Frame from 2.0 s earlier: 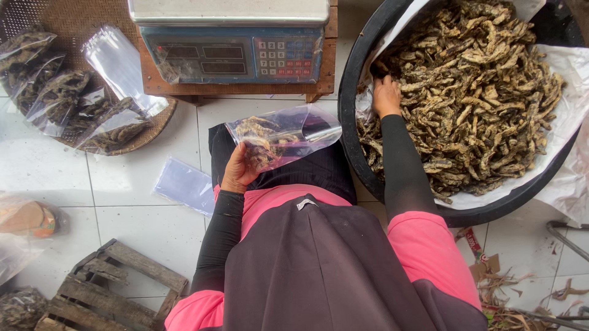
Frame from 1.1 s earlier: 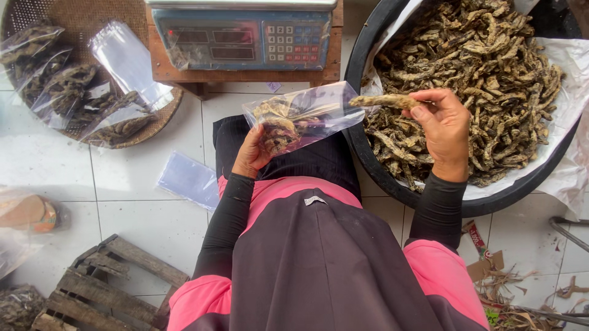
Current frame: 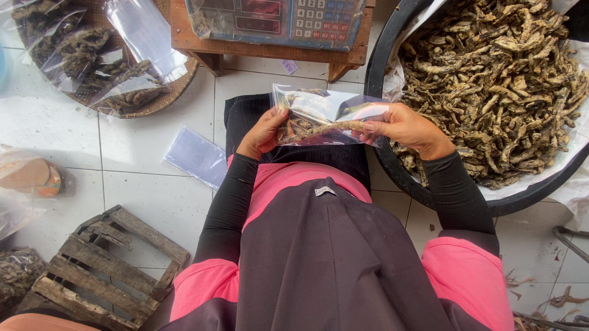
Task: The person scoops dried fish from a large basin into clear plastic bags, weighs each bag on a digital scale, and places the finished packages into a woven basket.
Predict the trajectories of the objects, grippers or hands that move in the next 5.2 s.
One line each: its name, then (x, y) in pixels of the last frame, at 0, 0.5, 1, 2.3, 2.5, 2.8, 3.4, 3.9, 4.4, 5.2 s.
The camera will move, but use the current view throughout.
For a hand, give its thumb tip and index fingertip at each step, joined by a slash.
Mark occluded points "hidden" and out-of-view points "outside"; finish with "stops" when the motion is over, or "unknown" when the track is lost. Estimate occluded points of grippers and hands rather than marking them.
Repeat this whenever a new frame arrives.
clear plastic bag of dried fish: (327, 118) (329, 126) (317, 129) (307, 113) (315, 112) (320, 115) (323, 126) (310, 120) (294, 115) (321, 116)
long dried fish piece: (336, 128) (316, 139) hidden hidden hidden hidden hidden hidden hidden hidden
short pale dried fish piece: hidden hidden hidden (431, 61) (414, 86) hidden hidden hidden hidden hidden
left hand: (285, 109)/(296, 106) (292, 114)/(302, 111) (279, 119)/(290, 114) (266, 113)/(279, 106) (272, 113)/(285, 100) (277, 116)/(286, 100) (280, 117)/(291, 111) (265, 116)/(281, 115) (250, 117)/(268, 115) (279, 113)/(288, 99)
right hand: (365, 126)/(353, 123) (342, 141)/(339, 137) (345, 138)/(333, 131) (434, 75)/(433, 74) (429, 100)/(429, 92) (370, 106)/(375, 99) (336, 143)/(330, 131) (373, 123)/(362, 116) (419, 69)/(430, 65) (393, 119)/(397, 103)

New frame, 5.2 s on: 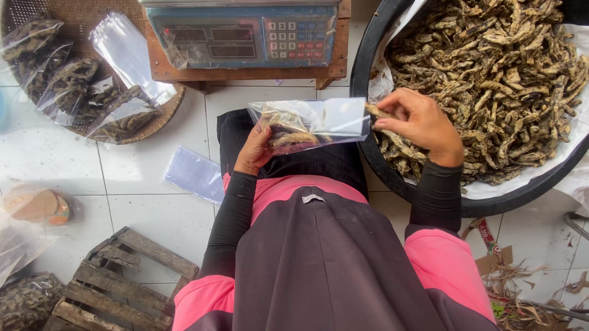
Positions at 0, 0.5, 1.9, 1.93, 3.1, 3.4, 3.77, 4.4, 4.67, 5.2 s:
clear plastic bag of dried fish: (310, 124) (308, 130) (290, 117) (292, 116) (297, 115) (292, 118) (293, 122) (300, 124) (301, 124) (305, 121)
left hand: (268, 125)/(277, 110) (268, 127)/(277, 112) (247, 125)/(259, 120) (248, 124)/(261, 118) (251, 121)/(264, 118) (247, 126)/(265, 120) (249, 128)/(266, 121) (256, 127)/(269, 123) stops
right hand: (377, 124)/(380, 108) (330, 148)/(329, 133) (416, 81)/(419, 75) (418, 81)/(420, 73) (403, 90)/(396, 86) (413, 68)/(413, 64) (398, 83)/(410, 73) (398, 91)/(389, 84) (417, 86)/(419, 73) (428, 84)/(433, 73)

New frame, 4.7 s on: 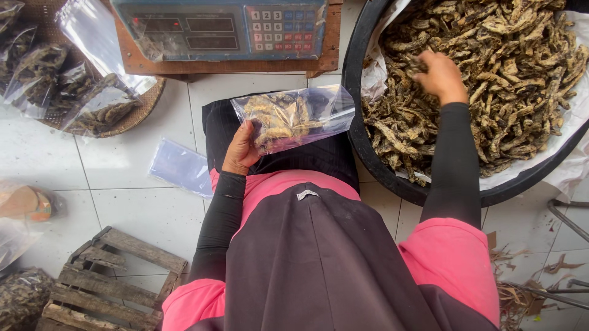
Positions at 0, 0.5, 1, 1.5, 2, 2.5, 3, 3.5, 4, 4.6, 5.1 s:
clear plastic bag of dried fish: (294, 118) (299, 115) (303, 112) (304, 111) (299, 105) (294, 113) (297, 114) (293, 114) (295, 109) (265, 117) (299, 120)
long thin dried fish piece: hidden (414, 74) (412, 94) (339, 118) (331, 113) (308, 114) hidden hidden hidden hidden hidden
curved dried fish piece: hidden hidden hidden hidden hidden hidden hidden hidden hidden (386, 70) (400, 55)
left hand: (247, 121)/(261, 116) (252, 121)/(262, 116) (254, 116)/(268, 106) (255, 118)/(269, 103) (254, 116)/(275, 106) (257, 118)/(273, 111) (257, 121)/(272, 109) (255, 118)/(270, 107) (249, 118)/(277, 113) (249, 127)/(270, 126) (255, 127)/(274, 117)
right hand: (415, 77)/(418, 63) (428, 76)/(433, 65) (433, 95)/(441, 85) (356, 122)/(354, 106) (348, 111)/(349, 97) (324, 119)/(306, 87) (336, 122)/(320, 79) (325, 129)/(313, 87) (373, 92)/(360, 69) (385, 81)/(391, 68) (413, 69)/(412, 62)

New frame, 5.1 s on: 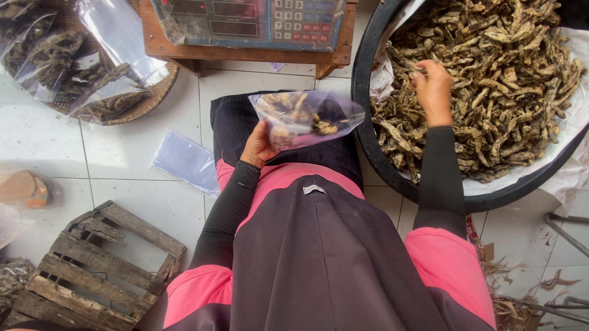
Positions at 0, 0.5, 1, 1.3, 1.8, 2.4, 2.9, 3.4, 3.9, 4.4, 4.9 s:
clear plastic bag of dried fish: (306, 118) (315, 106) (306, 102) (310, 108) (308, 116) (307, 125) (305, 123) (308, 123) (297, 118) (287, 120) (303, 111)
curved dried fish piece: (404, 61) (379, 87) (369, 86) (342, 95) hidden hidden hidden hidden hidden hidden hidden
left hand: (263, 122)/(281, 114) (273, 118)/(283, 104) (266, 116)/(280, 103) (272, 118)/(285, 105) (271, 124)/(285, 112) (274, 126)/(289, 116) (266, 125)/(281, 114) (269, 125)/(287, 117) (252, 121)/(283, 114) (243, 124)/(275, 114) (259, 117)/(280, 108)
right hand: (416, 74)/(416, 68) (400, 100)/(397, 93) (394, 107)/(396, 101) (357, 109)/(355, 99) (351, 132)/(351, 103) (341, 122)/(333, 109) (338, 133)/(335, 108) (330, 136)/(330, 111) (462, 43)/(455, 41) (424, 81)/(422, 73) (413, 85)/(415, 76)

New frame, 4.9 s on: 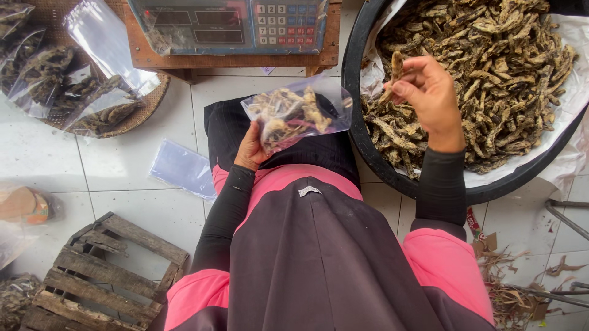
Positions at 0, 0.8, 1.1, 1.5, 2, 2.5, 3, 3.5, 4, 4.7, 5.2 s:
clear plastic bag of dried fish: (296, 113) (305, 115) (307, 122) (298, 114) (287, 118) (284, 116) (298, 114) (299, 117) (299, 107) outside outside
bent dried fish piece: (396, 74) (342, 114) (322, 127) hidden hidden hidden hidden hidden hidden hidden hidden
small dried fish piece: hidden hidden hidden hidden hidden (395, 60) (321, 98) hidden hidden hidden hidden
left hand: (252, 121)/(274, 111) (266, 126)/(278, 112) (265, 124)/(280, 117) (253, 123)/(271, 117) (244, 127)/(262, 120) (243, 126)/(262, 117) (252, 125)/(269, 116) (251, 125)/(269, 116) (239, 119)/(271, 106) outside outside
right hand: (401, 82)/(403, 73) (335, 116)/(333, 107) (329, 134)/(320, 127) (419, 70)/(410, 68) (400, 68)/(407, 62) (403, 65)/(405, 61) (341, 107)/(339, 103) (333, 118)/(331, 110) (330, 75)/(327, 80) outside outside

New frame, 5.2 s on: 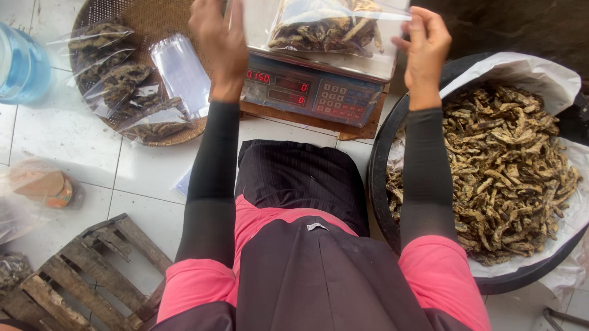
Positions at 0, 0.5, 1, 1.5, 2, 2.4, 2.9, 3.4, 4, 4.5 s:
clear plastic bag of dried fish: (331, 27) (331, 29) (331, 29) (331, 29) (330, 72) (333, 67) (292, 61) (250, 72) (152, 99) (169, 126)
left hand: (238, 8)/outside (235, 175)/(239, 174) (248, 203)/(247, 200) (237, 161)/(236, 155) (378, 85)/(400, 59) (381, 80)/(378, 77) (278, 65)/(264, 53) (193, 67)/(186, 58) (128, 92)/(129, 100) (139, 125)/(139, 132)
right hand: (413, 16)/(411, 11) (468, 156)/(467, 154) (458, 178)/(458, 175) (459, 97)/(462, 92) (394, 44)/(399, 34) (389, 17)/(385, 16) outside outside (377, 25)/(376, 28) (390, 48)/(390, 47)

